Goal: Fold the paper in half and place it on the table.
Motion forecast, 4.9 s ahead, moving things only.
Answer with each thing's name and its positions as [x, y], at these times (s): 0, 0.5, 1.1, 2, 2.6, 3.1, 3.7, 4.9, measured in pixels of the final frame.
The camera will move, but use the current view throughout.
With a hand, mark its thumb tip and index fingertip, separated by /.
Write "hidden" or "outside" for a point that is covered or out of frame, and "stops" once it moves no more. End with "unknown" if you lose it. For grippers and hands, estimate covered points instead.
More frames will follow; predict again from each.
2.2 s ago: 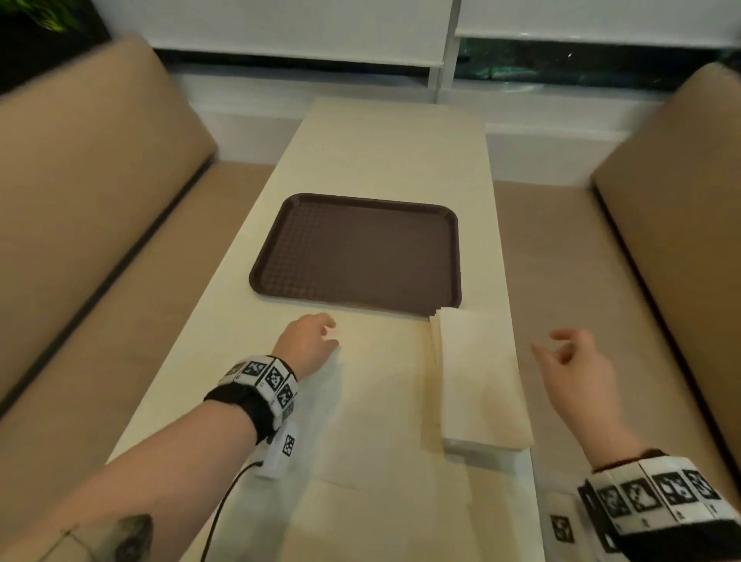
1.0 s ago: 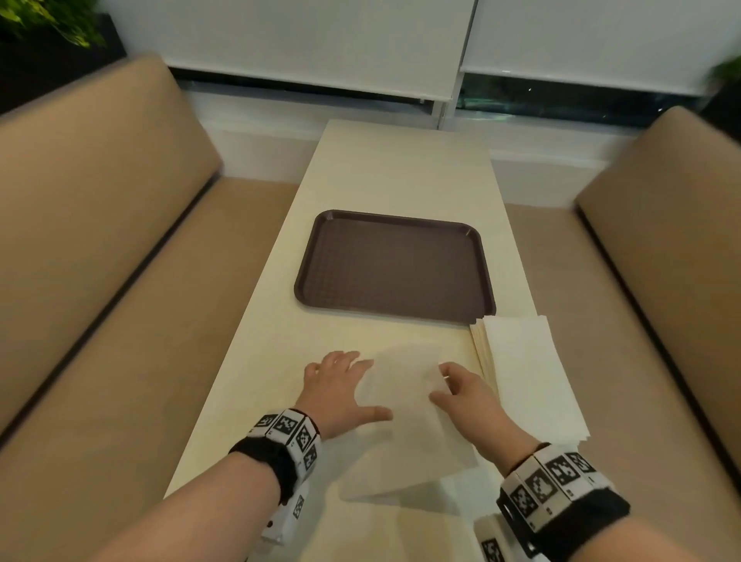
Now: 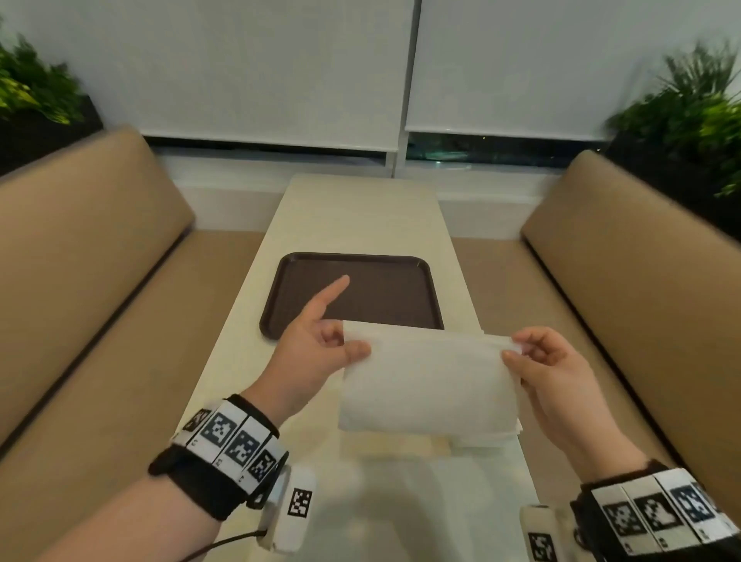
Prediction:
white paper sheet: [428, 380] [447, 375] [476, 407] [474, 386] [469, 380] stops
white paper sheet: hidden hidden hidden hidden [340, 425] [323, 434] [322, 433] [453, 415]
left hand: [366, 348]/[347, 277] [381, 341]/[384, 340] [456, 366]/[434, 316] [459, 362]/[435, 324] [291, 420]/[286, 414] [288, 444]/[283, 426] [292, 448]/[280, 408] [416, 386]/[409, 387]
right hand: [503, 354]/[511, 343] [533, 356]/[530, 359] [498, 373]/[503, 395] [492, 377]/[497, 368] [385, 425]/[385, 411] [359, 438]/[365, 414] [343, 415]/[344, 401] [494, 405]/[500, 400]

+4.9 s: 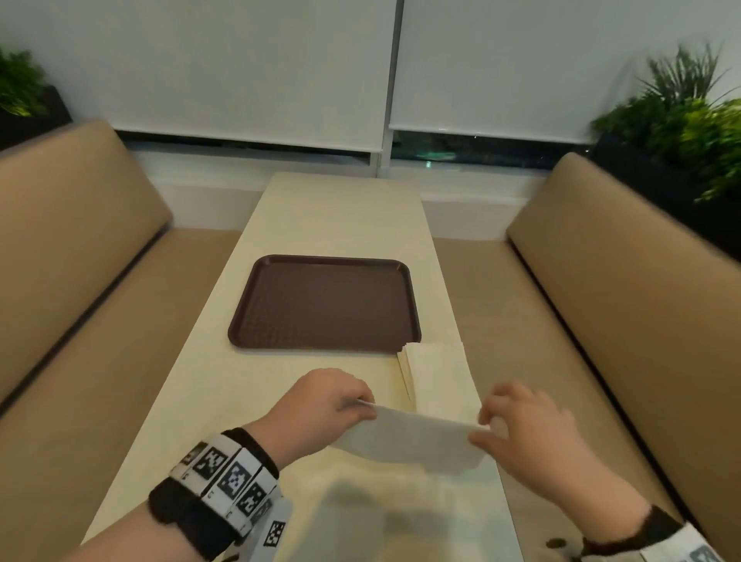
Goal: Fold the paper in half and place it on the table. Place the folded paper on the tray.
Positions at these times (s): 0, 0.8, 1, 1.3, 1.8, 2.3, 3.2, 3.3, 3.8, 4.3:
white paper sheet: [415, 439] [430, 386] [438, 396] [461, 393] [447, 398] hidden hidden hidden hidden hidden
left hand: [378, 406]/[373, 406] [413, 326]/[419, 328] [423, 339]/[428, 342] [439, 359]/[430, 349] [431, 371]/[424, 356] [427, 380]/[391, 386] [432, 394]/[421, 399] [432, 393]/[419, 399] [428, 395]/[413, 398] [437, 385]/[430, 394]
right hand: [460, 426]/[468, 419] [468, 460]/[460, 465] [488, 390]/[483, 378] [479, 367]/[481, 377] [450, 383]/[469, 366] [449, 394]/[466, 397] [440, 390]/[441, 395] [439, 389]/[441, 394] [441, 392]/[440, 396] [448, 383]/[448, 380]

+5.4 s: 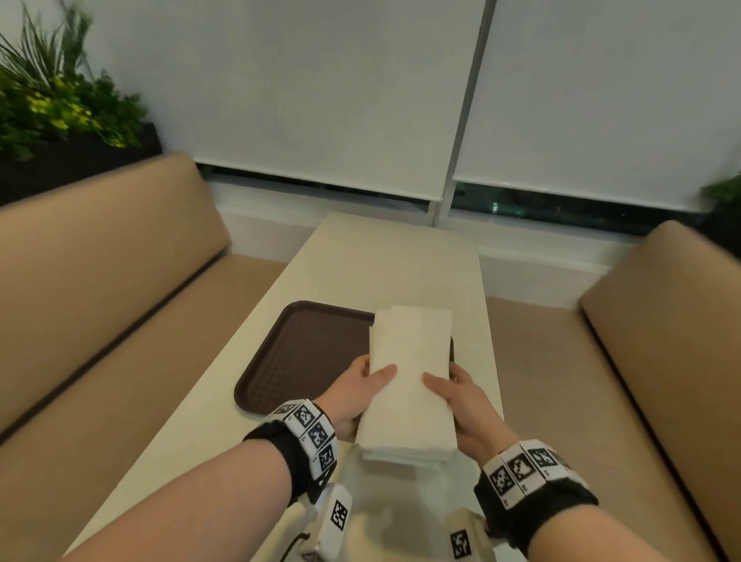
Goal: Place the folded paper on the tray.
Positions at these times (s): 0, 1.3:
stack of folded white papers: [409, 382] [386, 369]
left hand: [395, 366]/[381, 359] [372, 354]/[349, 346]
right hand: [420, 379]/[432, 364] [400, 354]/[432, 349]

